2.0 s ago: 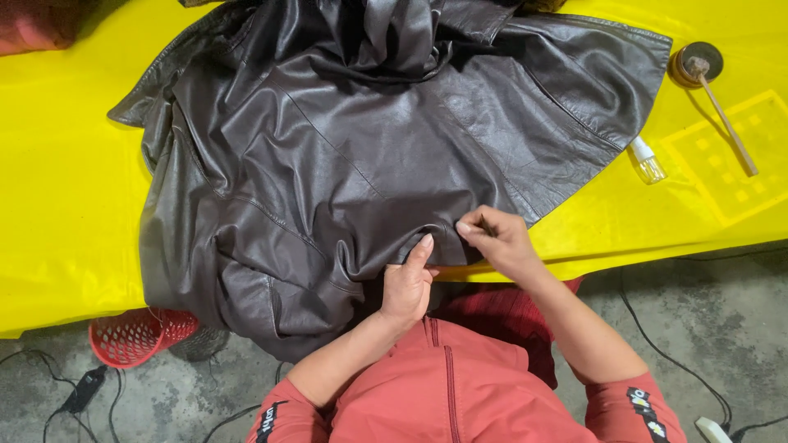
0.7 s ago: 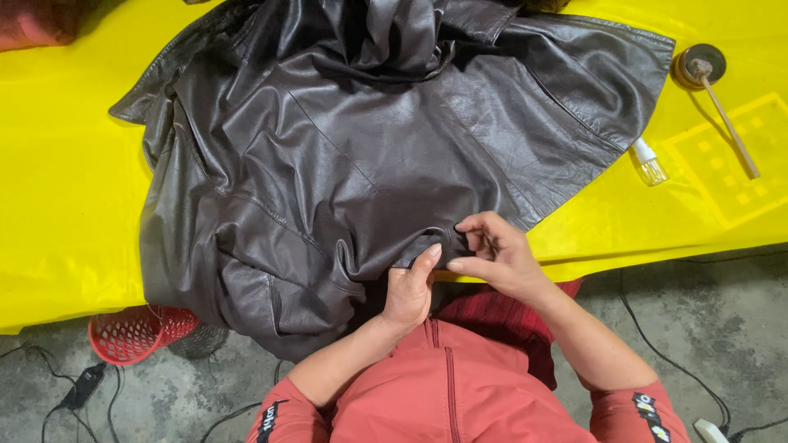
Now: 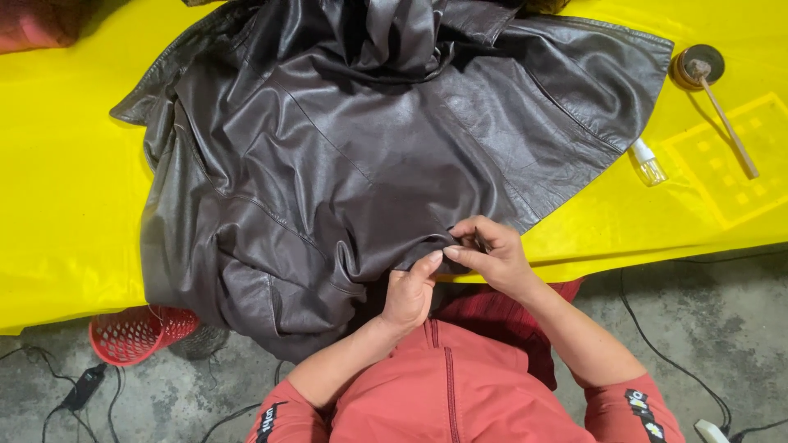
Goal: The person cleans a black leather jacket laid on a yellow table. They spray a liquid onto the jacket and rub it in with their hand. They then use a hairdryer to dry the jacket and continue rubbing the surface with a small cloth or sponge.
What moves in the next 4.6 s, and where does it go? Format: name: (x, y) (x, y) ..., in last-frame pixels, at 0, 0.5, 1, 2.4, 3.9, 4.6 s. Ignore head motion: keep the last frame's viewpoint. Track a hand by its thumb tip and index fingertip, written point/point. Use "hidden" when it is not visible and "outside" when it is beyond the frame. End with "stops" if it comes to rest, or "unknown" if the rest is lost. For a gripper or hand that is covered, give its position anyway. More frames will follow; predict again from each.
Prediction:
small dark thread snips: (475, 241) (477, 239) (473, 232) (480, 237) (513, 207) (619, 174)
left hand: (444, 253)/(443, 237) (432, 246)/(432, 236) (431, 249)/(427, 236) (438, 255)/(430, 236) (424, 240)/(440, 244) (360, 346)/(370, 320)
right hand: (448, 252)/(453, 235) (446, 249)/(446, 229) (453, 241)/(448, 214) (448, 246)/(450, 222) (490, 206)/(492, 182) (614, 171)/(625, 157)

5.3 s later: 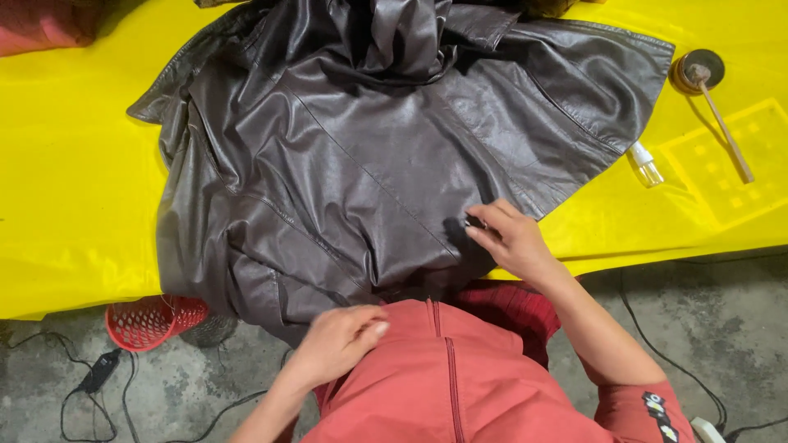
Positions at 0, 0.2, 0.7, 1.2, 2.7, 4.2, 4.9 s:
small dark thread snips: (477, 223) (492, 199) (455, 226) (473, 252) (449, 246) (454, 219) (451, 221)
left hand: (384, 323)/(388, 322) (435, 296)/(428, 259) (435, 261)/(428, 250) (459, 302)/(456, 308) (407, 243)/(403, 237) (415, 250)/(410, 233) (417, 245)/(412, 233)
right hand: (472, 230)/(470, 213) (482, 203)/(487, 186) (452, 233)/(450, 216) (489, 293)/(461, 258) (439, 257)/(429, 234) (425, 226)/(427, 222) (427, 228)/(431, 206)

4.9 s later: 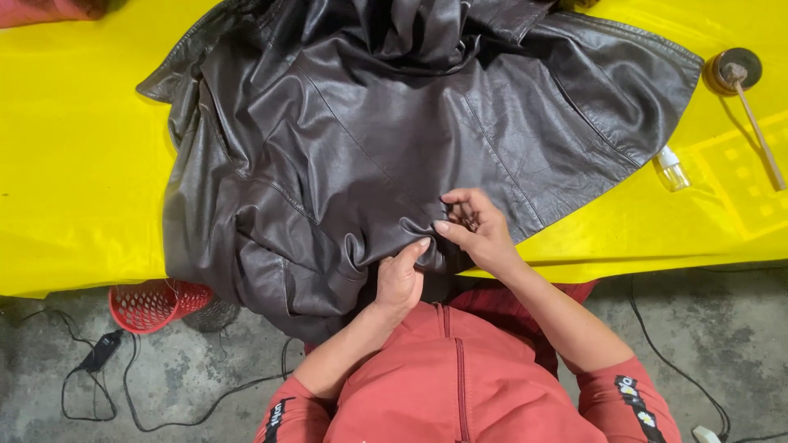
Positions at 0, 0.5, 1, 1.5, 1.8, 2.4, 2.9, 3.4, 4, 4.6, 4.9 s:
small dark thread snips: (465, 219) (471, 220) (470, 216) (469, 225) (466, 222) (463, 229) (455, 235) (463, 226) (466, 221) (479, 235) hidden
right hand: (440, 225)/(445, 202) (451, 222)/(450, 207) (442, 217)/(446, 199) (444, 223)/(446, 207) (440, 224)/(444, 207) (450, 235)/(451, 213) (440, 240)/(439, 221) (446, 233)/(444, 218) (437, 226)/(442, 216) (451, 241)/(454, 230) (455, 232)/(456, 233)

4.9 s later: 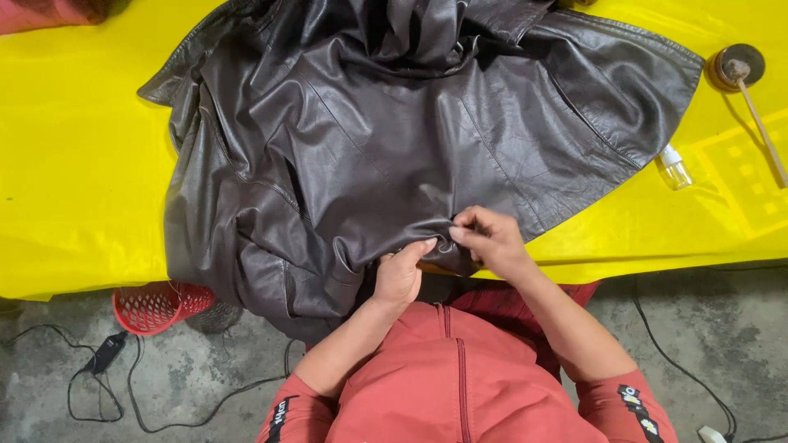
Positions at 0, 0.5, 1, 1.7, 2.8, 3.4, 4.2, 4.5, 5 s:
small dark thread snips: hidden hidden hidden (471, 239) (484, 230) (469, 257) (473, 251) (480, 247) (494, 241)
left hand: (440, 247)/(427, 231) (431, 241)/(420, 225) (438, 240)/(436, 226) (435, 233)/(431, 217) (432, 230)/(434, 227) (441, 242)/(435, 232) (451, 246)/(438, 224) (447, 245)/(437, 224) (447, 240)/(439, 224)
right hand: (456, 230)/(456, 230) (449, 225)/(453, 228) (449, 227)/(457, 219) (443, 252)/(456, 230) (455, 230)/(456, 224) (467, 267)/(464, 241) (457, 253)/(457, 240) (463, 255)/(465, 239) (477, 237)/(473, 226)

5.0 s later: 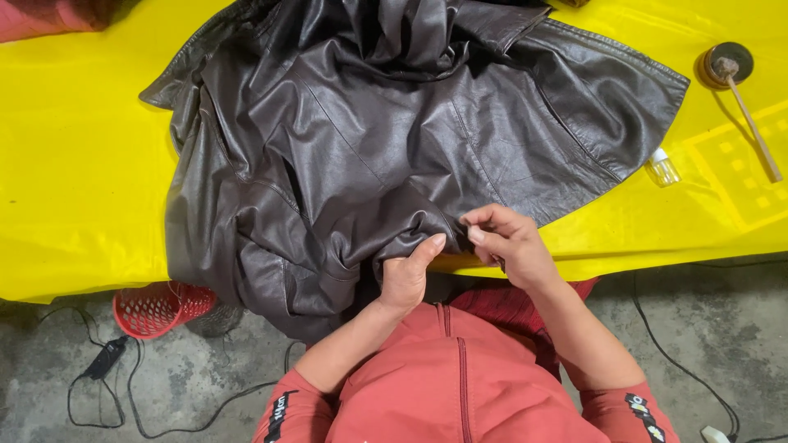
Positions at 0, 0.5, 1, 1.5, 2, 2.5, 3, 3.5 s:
small dark thread snips: (490, 239) (495, 225) (491, 221) (482, 224) (468, 239) (468, 237) (474, 232) (478, 230)
left hand: (443, 238)/(435, 223) (442, 236)/(437, 228) (443, 236)/(434, 220) (437, 233)/(427, 213) (438, 228)/(427, 208) (439, 232)/(426, 211) (438, 235)/(433, 221) (441, 240)/(433, 226)
right hand: (473, 234)/(469, 224) (464, 220)/(467, 224) (466, 219)/(469, 224) (459, 222)/(455, 226) (450, 244)/(450, 224) (449, 241)/(450, 226) (447, 237)/(451, 219) (450, 226)/(457, 229)

